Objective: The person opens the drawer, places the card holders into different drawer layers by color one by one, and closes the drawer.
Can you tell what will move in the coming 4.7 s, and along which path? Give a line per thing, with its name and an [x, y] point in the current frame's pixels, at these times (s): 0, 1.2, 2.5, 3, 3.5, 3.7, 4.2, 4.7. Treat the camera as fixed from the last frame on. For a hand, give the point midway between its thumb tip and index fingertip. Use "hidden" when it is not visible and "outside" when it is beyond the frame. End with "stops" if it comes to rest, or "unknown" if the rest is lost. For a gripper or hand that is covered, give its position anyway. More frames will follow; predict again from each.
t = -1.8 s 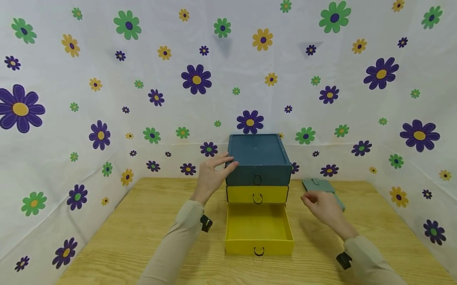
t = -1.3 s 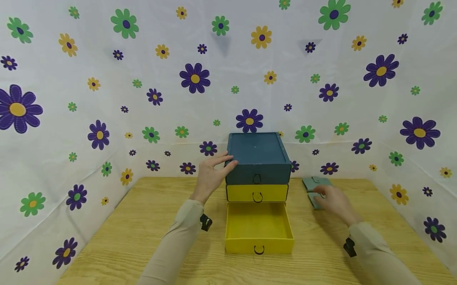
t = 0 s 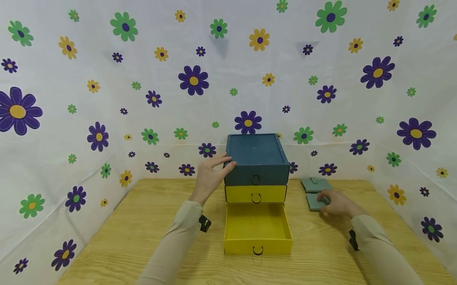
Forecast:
right hand: [306, 202] [305, 207] [313, 211] [312, 210] [309, 211] [309, 210] [310, 210] [305, 206]

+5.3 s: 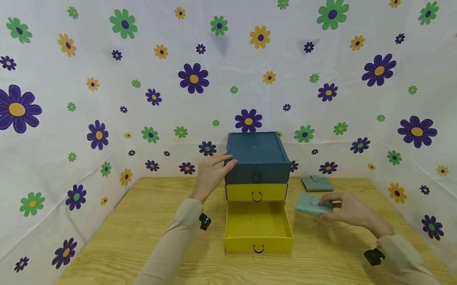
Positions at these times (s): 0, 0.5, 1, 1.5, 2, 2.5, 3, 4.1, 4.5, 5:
pale green card holder: [313, 205] [302, 209] [283, 212] [269, 216] [261, 217] [258, 218] [258, 224] stops
right hand: [307, 207] [296, 210] [279, 213] [264, 215] [257, 217] [254, 217] [254, 212] [277, 194] [287, 190] [295, 186]

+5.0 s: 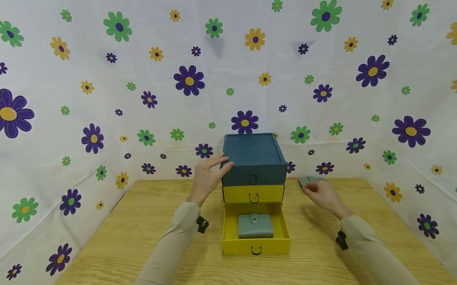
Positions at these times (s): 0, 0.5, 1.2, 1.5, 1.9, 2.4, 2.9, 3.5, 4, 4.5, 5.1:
pale green card holder: [310, 180] [310, 180] [312, 184] [312, 184] [312, 184] [311, 187] [310, 190] [310, 190] [310, 190] [310, 188] [311, 186]
right hand: [292, 187] [301, 184] [307, 184] [307, 186] [307, 187] [305, 192] [303, 193] [303, 191] stops

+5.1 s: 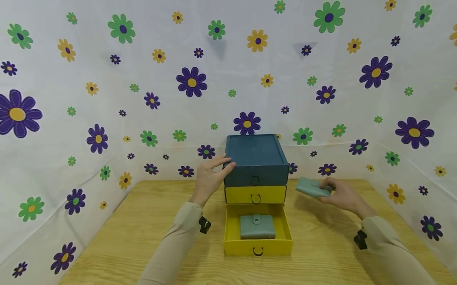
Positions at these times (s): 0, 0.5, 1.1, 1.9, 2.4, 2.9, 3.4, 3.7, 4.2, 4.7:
pale green card holder: [313, 188] [313, 191] [305, 199] [292, 208] [276, 213] [263, 219] [255, 220] stops
right hand: [307, 191] [308, 194] [302, 201] [291, 208] [276, 213] [263, 217] [254, 219] [253, 219] [258, 216] [254, 224]

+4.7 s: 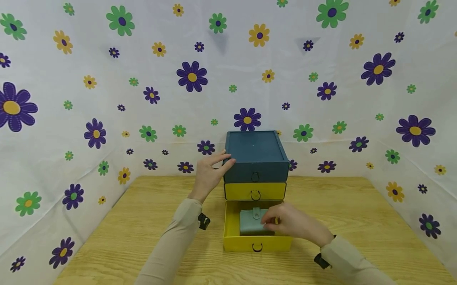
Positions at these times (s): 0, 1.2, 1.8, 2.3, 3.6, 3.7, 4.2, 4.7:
yellow drawer with black loop handle: [257, 239] [257, 239] [257, 240] [256, 240] [255, 224] [254, 222] [253, 214] [254, 209]
right hand: [254, 221] [250, 242] [252, 253] [250, 252] [247, 233] [248, 230] [247, 221] [247, 215]

